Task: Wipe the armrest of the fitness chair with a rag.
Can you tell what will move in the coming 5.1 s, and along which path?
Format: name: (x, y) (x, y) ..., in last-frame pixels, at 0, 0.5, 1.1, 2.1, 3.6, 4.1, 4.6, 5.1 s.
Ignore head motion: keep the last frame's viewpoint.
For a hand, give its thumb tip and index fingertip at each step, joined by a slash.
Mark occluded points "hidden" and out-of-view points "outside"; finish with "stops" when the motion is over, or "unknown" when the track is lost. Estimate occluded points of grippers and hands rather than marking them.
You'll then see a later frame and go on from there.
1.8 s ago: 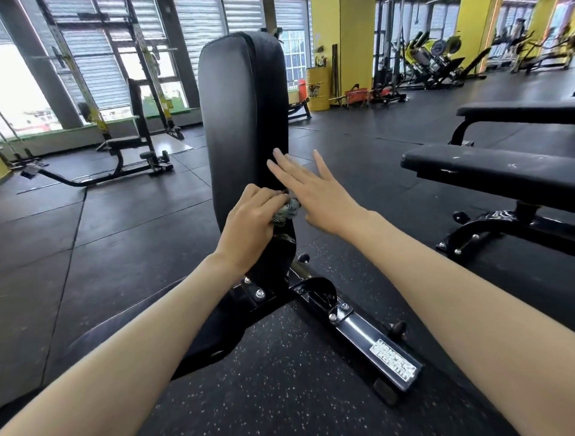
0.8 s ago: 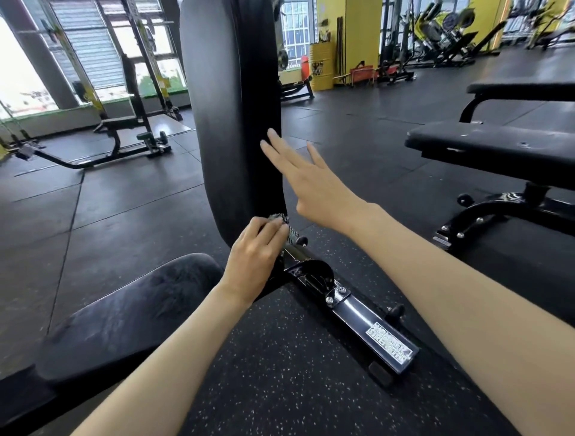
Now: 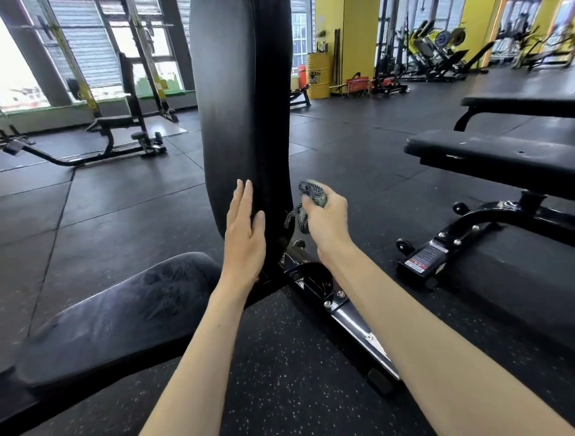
green mesh cleaning rag: (310, 198) (279, 213) (288, 237) (290, 213) (274, 291) (276, 263) (277, 269) (269, 277)
left hand: (255, 213)/(245, 179) (253, 227)/(245, 192) (273, 256)/(247, 217) (260, 266)/(248, 211) (239, 268)/(246, 216) (242, 268)/(245, 216) (246, 269)/(246, 216) (238, 272)/(245, 219)
right hand: (302, 196)/(303, 182) (288, 216)/(280, 201) (299, 243)/(287, 224) (299, 221)/(290, 198) (281, 298)/(275, 286) (285, 262)/(278, 261) (284, 275)/(278, 264) (277, 276)/(274, 272)

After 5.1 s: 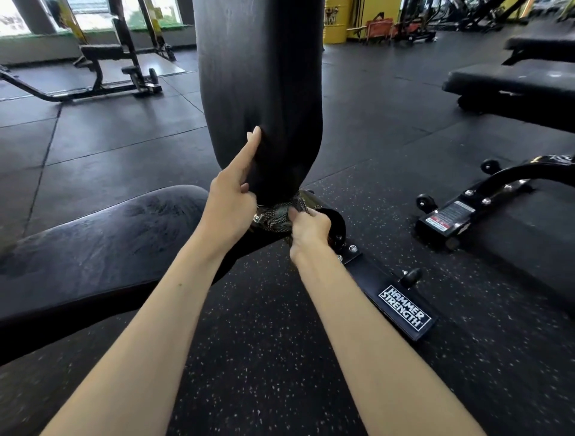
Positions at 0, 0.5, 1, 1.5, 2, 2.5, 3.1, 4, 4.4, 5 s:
green mesh cleaning rag: (279, 217) (283, 221) (249, 205) (263, 215) (286, 208) (343, 93) (290, 140) (332, 105) (324, 196) (285, 218)
left hand: (242, 204)/(254, 132) (248, 202)/(255, 133) (214, 218)/(218, 168) (219, 217)/(229, 170) (235, 208)/(246, 162) (244, 195)/(252, 143) (232, 195)/(230, 147) (251, 192)/(252, 138) (249, 191)/(255, 137) (254, 196)/(257, 138)
right hand: (289, 217)/(286, 211) (286, 221)/(288, 213) (262, 205)/(258, 197) (269, 218)/(262, 206) (294, 212)/(289, 198) (349, 88)/(342, 66) (311, 150)/(289, 135) (350, 129)/(333, 94) (337, 205)/(327, 181) (292, 226)/(279, 210)

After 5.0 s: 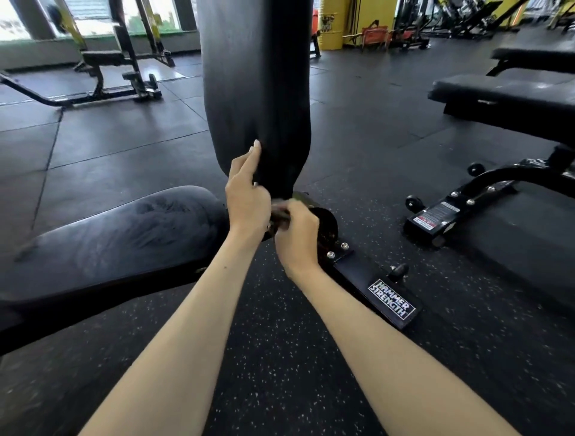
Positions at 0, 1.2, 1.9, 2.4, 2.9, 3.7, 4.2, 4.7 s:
green mesh cleaning rag: (279, 214) (238, 277) (281, 291) (287, 294) (294, 298) (273, 297) (270, 292) (285, 297)
left hand: (252, 194)/(255, 144) (247, 285)/(229, 271) (270, 299)/(278, 272) (277, 285)/(281, 266) (284, 314)/(294, 285) (247, 276)/(261, 281) (275, 281)/(265, 274) (279, 283)/(284, 286)
right hand: (286, 221)/(274, 206) (243, 276)/(244, 266) (290, 276)/(275, 281) (288, 284)/(274, 285) (306, 286)/(283, 290) (280, 312)/(280, 312) (306, 299)/(289, 321) (297, 285)/(279, 309)

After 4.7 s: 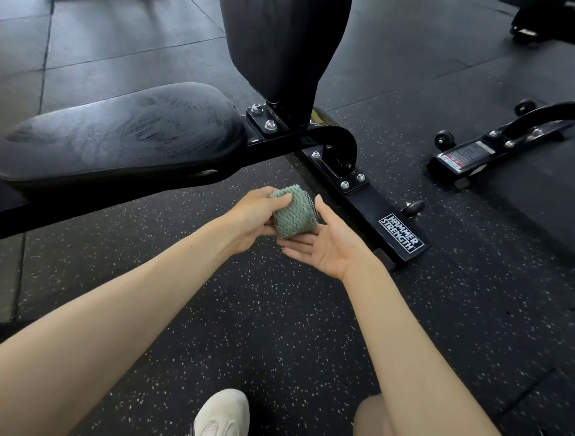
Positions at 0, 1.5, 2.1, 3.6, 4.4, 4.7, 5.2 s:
green mesh cleaning rag: (295, 211) (226, 157) (189, 192) (189, 169) (121, 185) (82, 201) (74, 196)
left hand: (290, 195)/(294, 200) (225, 172)/(234, 170) (185, 196)/(190, 193) (185, 180)/(186, 191) (122, 193)/(122, 203) (88, 204)/(88, 214) (62, 195)/(68, 213)
right hand: (310, 199)/(288, 223) (250, 192)/(246, 147) (243, 204)/(251, 158) (219, 211)/(226, 151) (192, 219)/(165, 162) (188, 220)/(158, 162) (184, 220)/(159, 163)

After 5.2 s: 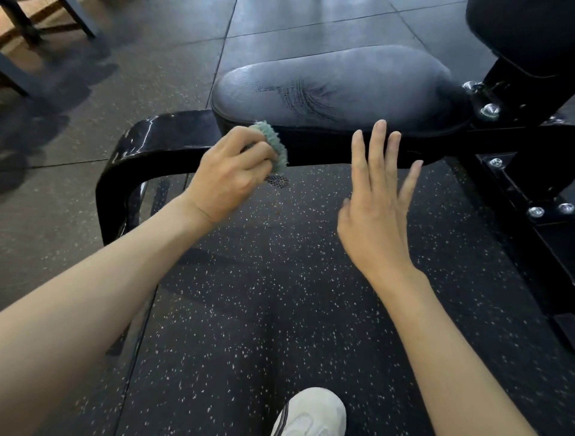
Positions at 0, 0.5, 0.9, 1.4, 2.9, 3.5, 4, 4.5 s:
green mesh cleaning rag: (270, 148) (185, 137) (218, 136) (252, 137) (414, 175) (529, 114) (439, 189) (436, 146)
left hand: (263, 144)/(260, 163) (188, 168)/(176, 141) (220, 170)/(215, 137) (254, 169)/(243, 136) (379, 181)/(412, 162) (490, 143)/(485, 147) (413, 165)/(407, 177) (414, 176)/(409, 179)
right hand: (359, 201)/(368, 130) (350, 199)/(364, 128) (348, 200)/(363, 129) (356, 199)/(368, 130) (455, 208)/(478, 161) (450, 197)/(461, 168) (421, 206)/(423, 186) (484, 201)/(426, 177)

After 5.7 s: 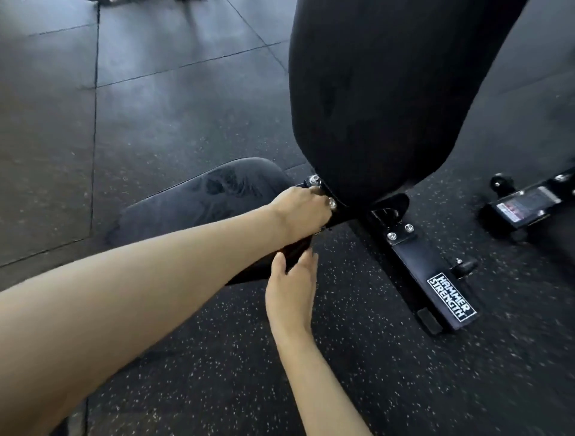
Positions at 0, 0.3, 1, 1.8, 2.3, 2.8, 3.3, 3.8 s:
green mesh cleaning rag: (316, 191) (284, 180) (196, 158) (194, 175) (130, 201) (123, 203) (120, 215) (90, 279)
left hand: (318, 210)/(323, 214) (275, 183)/(276, 182) (193, 161)/(196, 152) (172, 182)/(192, 176) (105, 208)/(129, 200) (110, 227)/(110, 209) (92, 234)/(121, 215) (67, 303)/(90, 268)
right hand: (280, 254)/(310, 241) (276, 242)/(314, 216) (243, 176)/(269, 159) (201, 176)/(229, 149) (122, 219)/(171, 185) (120, 225)/(172, 189) (121, 220)/(142, 192) (112, 253)/(132, 220)

